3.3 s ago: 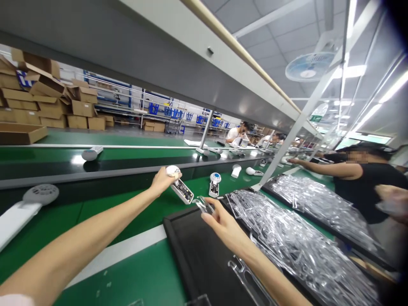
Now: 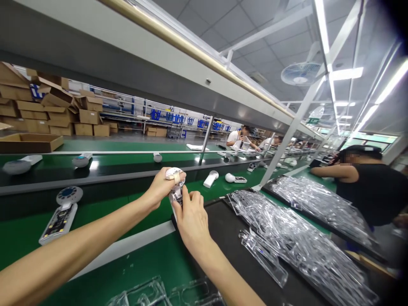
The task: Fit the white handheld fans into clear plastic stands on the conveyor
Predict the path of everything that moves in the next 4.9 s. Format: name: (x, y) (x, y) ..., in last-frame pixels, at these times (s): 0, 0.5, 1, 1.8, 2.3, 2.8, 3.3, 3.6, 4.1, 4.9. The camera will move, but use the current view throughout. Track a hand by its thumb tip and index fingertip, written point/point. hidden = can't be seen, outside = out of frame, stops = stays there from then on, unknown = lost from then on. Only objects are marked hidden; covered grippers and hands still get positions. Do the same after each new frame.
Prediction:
white handheld fan: (176, 185) (176, 194) (171, 192) (115, 198) (81, 213) (81, 213) (81, 213) (81, 213) (81, 213) hidden
white handheld fan: (211, 178) (211, 178) (211, 178) (211, 178) (188, 183) (163, 177) (147, 180) (134, 180) (142, 194) hidden
clear plastic stand: (178, 196) (181, 208) (188, 203) (112, 209) (77, 223) (77, 223) (77, 223) (77, 223) (77, 223) hidden
clear plastic stand: hidden hidden hidden (248, 246) (244, 254) (224, 244) (165, 194) (155, 193) (170, 194) hidden
clear plastic stand: hidden hidden hidden hidden hidden hidden (240, 248) (240, 248) (240, 248) (236, 240)
left hand: (188, 172)/(179, 172) (187, 190)/(186, 192) (202, 196)/(191, 187) (144, 180)/(136, 176) (190, 189)/(184, 180) (155, 163)/(161, 169) (154, 161)/(157, 161) (146, 160)/(152, 161) (171, 188)/(166, 179) unknown
right hand: (175, 203)/(180, 186) (180, 215)/(183, 188) (213, 187)/(199, 202) (253, 258)/(254, 250) (255, 265)/(246, 248) (229, 254)/(222, 236) (160, 194)/(166, 178) (152, 199)/(164, 176) (186, 178)/(174, 187) (243, 250)/(241, 247)

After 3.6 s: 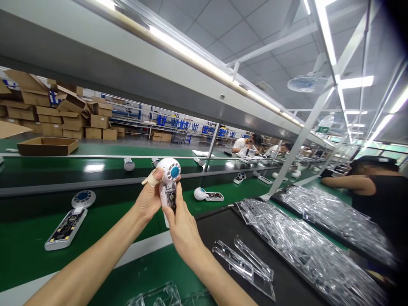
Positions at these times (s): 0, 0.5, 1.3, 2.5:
white handheld fan: (169, 186) (181, 201) hidden (101, 203)
white handheld fan: (208, 196) (208, 196) (208, 196) (185, 192)
clear plastic stand: (170, 198) (186, 200) hidden (99, 210)
clear plastic stand: (254, 258) (254, 258) (248, 250) (191, 206)
left hand: (165, 167)/(168, 167) (189, 194)/(182, 186) unknown
right hand: (167, 204)/(178, 182) (199, 185)/(188, 193) (254, 261)/(252, 258) (189, 214)/(194, 192)

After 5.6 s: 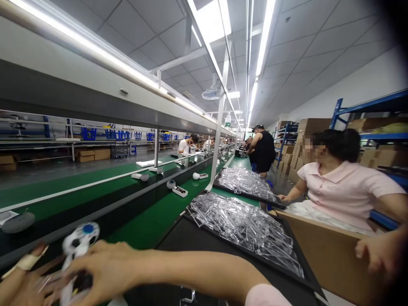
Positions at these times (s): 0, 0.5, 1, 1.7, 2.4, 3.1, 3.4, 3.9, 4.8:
white handheld fan: (177, 189) (177, 189) (177, 189) (177, 189) (177, 189) (177, 189) (108, 226) (67, 255) hidden
clear plastic stand: (56, 283) (59, 300) hidden hidden outside hidden hidden hidden hidden
clear plastic stand: outside outside outside outside outside (150, 224) (130, 221) (108, 242) hidden
right hand: outside/(67, 282) outside/(77, 251) outside/(40, 278) outside/(47, 266) (149, 275)/(149, 276) (152, 231)/(156, 224) (129, 223)/(135, 214) (107, 240)/(114, 230) outside

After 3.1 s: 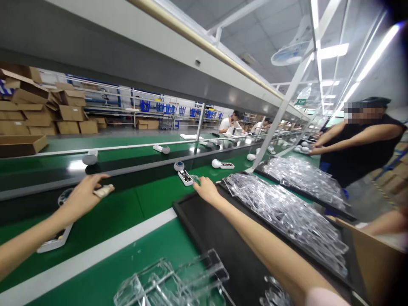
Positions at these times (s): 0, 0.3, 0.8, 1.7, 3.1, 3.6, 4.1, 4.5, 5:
white handheld fan: (184, 173) (175, 170) (161, 175) (91, 200) (112, 248) (124, 180) (61, 205) stops
clear plastic stand: (195, 179) (179, 175) (167, 181) (111, 213) (135, 226) (134, 196) (84, 214) (38, 231) (38, 231)
clear plastic stand: hidden hidden hidden hidden hidden hidden (186, 274) (179, 245) (185, 234)
left hand: (113, 186)/(109, 179) (113, 199)/(114, 192) (131, 188)/(132, 187) (120, 188)/(126, 192) (148, 232)/(141, 196) (132, 176)/(131, 179) unknown
right hand: (195, 186)/(198, 183) (177, 177)/(181, 173) (165, 181)/(169, 177) (124, 220)/(125, 190) (171, 180)/(156, 192) (163, 188)/(162, 207) (197, 277)/(194, 265) (186, 258)/(185, 237) (185, 243)/(187, 227)

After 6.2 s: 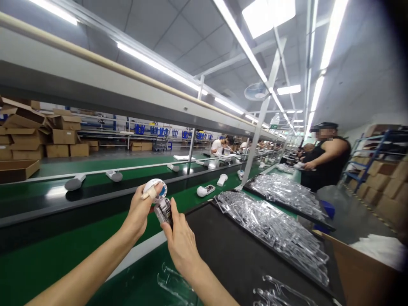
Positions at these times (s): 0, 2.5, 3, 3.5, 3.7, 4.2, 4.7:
white handheld fan: (205, 190) hidden hidden (150, 200) (150, 219) (112, 238) (94, 234)
clear plastic stand: hidden outside (269, 279) (249, 191) (176, 213) (120, 255) (129, 243)
right hand: (166, 219)/(172, 197) outside/(300, 295) (276, 294)/(264, 271) (243, 186)/(240, 188) (175, 224)/(176, 207) (114, 268)/(133, 225) (151, 224)/(144, 226)

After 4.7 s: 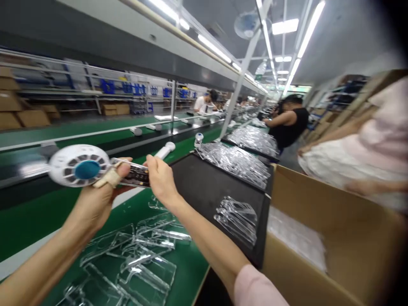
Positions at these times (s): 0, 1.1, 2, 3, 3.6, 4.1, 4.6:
white handheld fan: (165, 150) (155, 156) (161, 79) (113, 174) (116, 173) (108, 166) (73, 158)
clear plastic stand: hidden (205, 187) (200, 184) (183, 193) (164, 207) (119, 172) (73, 167)
left hand: (131, 164)/(130, 162) (154, 148)/(144, 145) (184, 34)/(175, 35) (111, 143)/(116, 142) (108, 140)/(113, 143) (89, 133)/(98, 138) (20, 125)/(54, 131)
right hand: (148, 159)/(142, 165) (203, 194)/(201, 178) (211, 190)/(202, 177) (186, 199)/(185, 192) (165, 210)/(168, 206) (111, 164)/(119, 155) (72, 175)/(83, 147)

